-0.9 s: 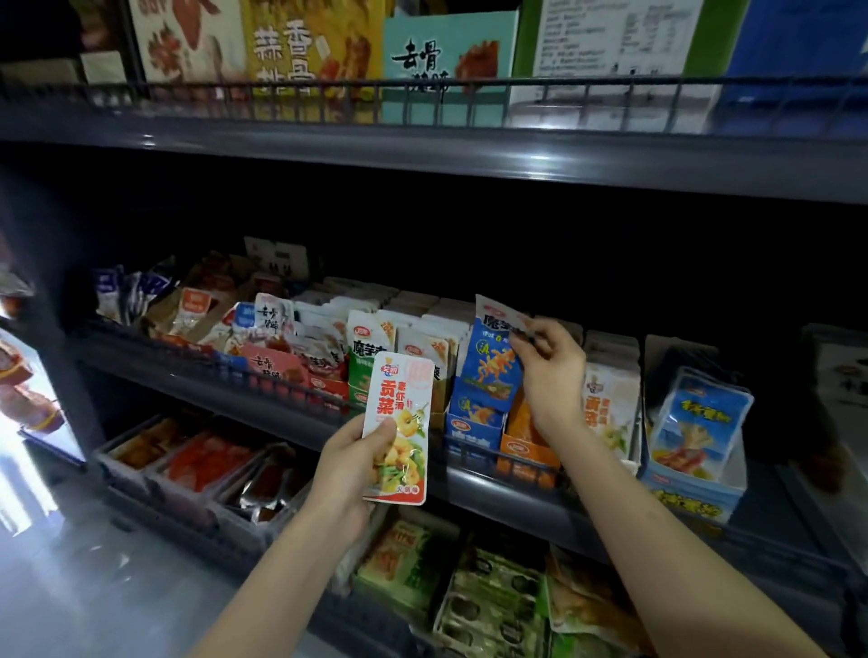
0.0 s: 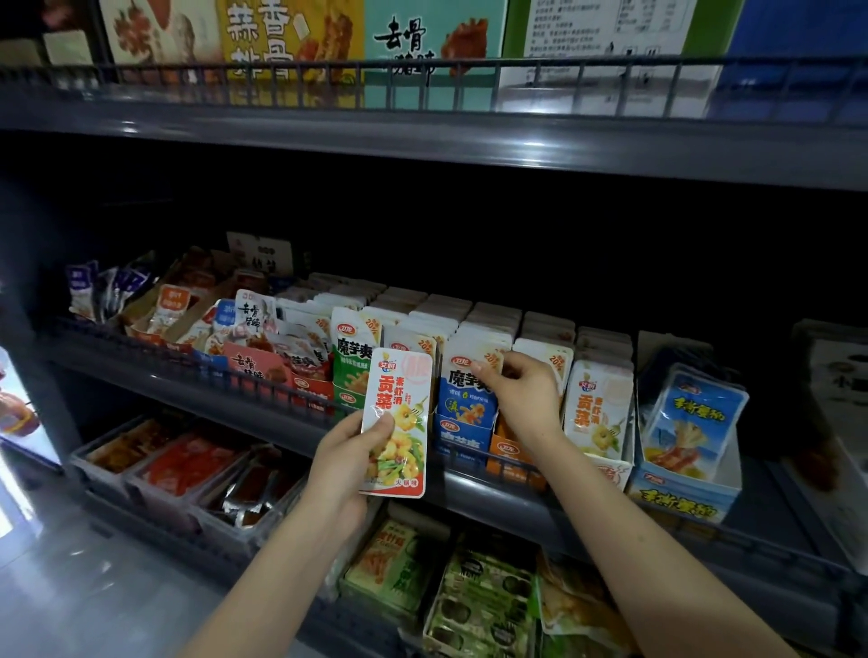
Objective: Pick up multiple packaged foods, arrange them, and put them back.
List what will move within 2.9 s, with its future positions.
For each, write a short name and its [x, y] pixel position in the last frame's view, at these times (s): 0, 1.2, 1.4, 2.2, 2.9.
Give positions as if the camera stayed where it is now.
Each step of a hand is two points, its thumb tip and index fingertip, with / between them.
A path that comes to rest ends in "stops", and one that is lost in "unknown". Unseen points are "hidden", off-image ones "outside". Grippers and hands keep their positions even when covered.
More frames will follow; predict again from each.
white and red vegetable snack packet: [396, 423] [302, 555] [248, 548] [620, 372] [600, 419]
left hand: [393, 416]/[397, 408] [285, 555]/[299, 531] [236, 546]/[249, 529] [587, 382]/[586, 342] [568, 395]/[577, 353]
right hand: [473, 360]/[476, 370] [341, 496]/[337, 485] [283, 491]/[278, 480] [643, 344]/[641, 337] [609, 406]/[615, 389]

